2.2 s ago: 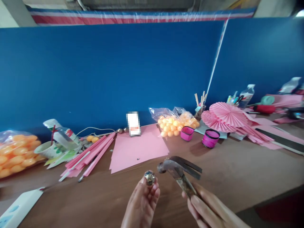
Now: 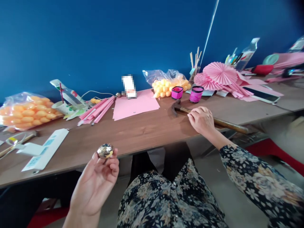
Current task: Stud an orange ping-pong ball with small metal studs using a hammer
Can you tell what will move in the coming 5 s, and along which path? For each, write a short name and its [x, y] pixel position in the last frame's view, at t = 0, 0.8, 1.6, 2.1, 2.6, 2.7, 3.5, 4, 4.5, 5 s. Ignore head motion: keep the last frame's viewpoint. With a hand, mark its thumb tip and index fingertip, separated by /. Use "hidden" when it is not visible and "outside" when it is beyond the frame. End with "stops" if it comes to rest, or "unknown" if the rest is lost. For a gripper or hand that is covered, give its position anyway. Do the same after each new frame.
metal-studded ping-pong ball: [105, 151] [110, 143] [117, 125] [123, 103] [120, 97] [121, 99] [129, 105] [131, 106] [130, 105] [133, 107]
small metal stud: [134, 113] [134, 113] [134, 113] [134, 113] [136, 111] [136, 111] [139, 108] [138, 108] [140, 110] hidden
left hand: [101, 155]/[109, 147] [106, 146]/[114, 140] [114, 127]/[119, 124] [121, 103]/[126, 102] [117, 96]/[122, 95] [120, 100]/[124, 99] [129, 104]/[130, 104] [129, 104]/[131, 105] [129, 104]/[131, 105] [131, 105]/[134, 108]
right hand: [190, 116]/[190, 115] [190, 116]/[190, 117] [188, 115]/[188, 114] [140, 116]/[140, 115] [133, 112]/[134, 113] [133, 111]/[133, 113] [138, 106]/[137, 106] [137, 106]/[137, 107] [139, 108]/[139, 109] [139, 109]/[138, 110]

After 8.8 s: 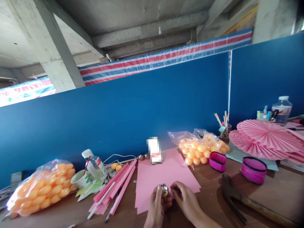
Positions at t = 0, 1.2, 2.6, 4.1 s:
left hand: [160, 185]/[166, 187] [162, 186]/[166, 185] [167, 192]/[163, 183] [162, 189]/[162, 180]

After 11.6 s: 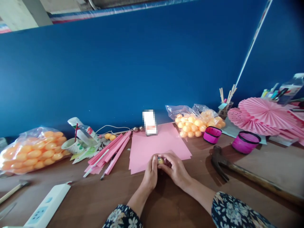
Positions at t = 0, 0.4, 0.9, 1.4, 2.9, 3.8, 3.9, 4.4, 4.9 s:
left hand: [157, 156]/[163, 159] [154, 155]/[163, 154] [157, 156]/[163, 160] [159, 156]/[164, 157] [160, 157]/[159, 153] [163, 158]/[162, 152] [162, 158]/[162, 152] [159, 157]/[160, 151] [158, 156]/[162, 152]
right hand: [161, 165]/[159, 157] [163, 162]/[160, 154] [162, 161]/[159, 152] [163, 158]/[160, 154] [173, 150]/[175, 162] [172, 152]/[175, 163] [172, 153]/[174, 163] [169, 155]/[167, 157] [164, 161]/[162, 154]

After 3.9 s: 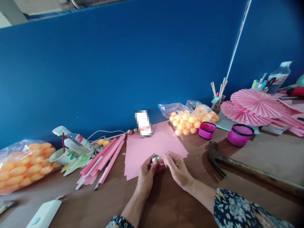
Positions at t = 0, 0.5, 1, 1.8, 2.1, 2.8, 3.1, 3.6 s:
right hand: [166, 155]/[169, 165] [163, 157]/[162, 159] [159, 164]/[157, 156] [160, 159]/[156, 155] stops

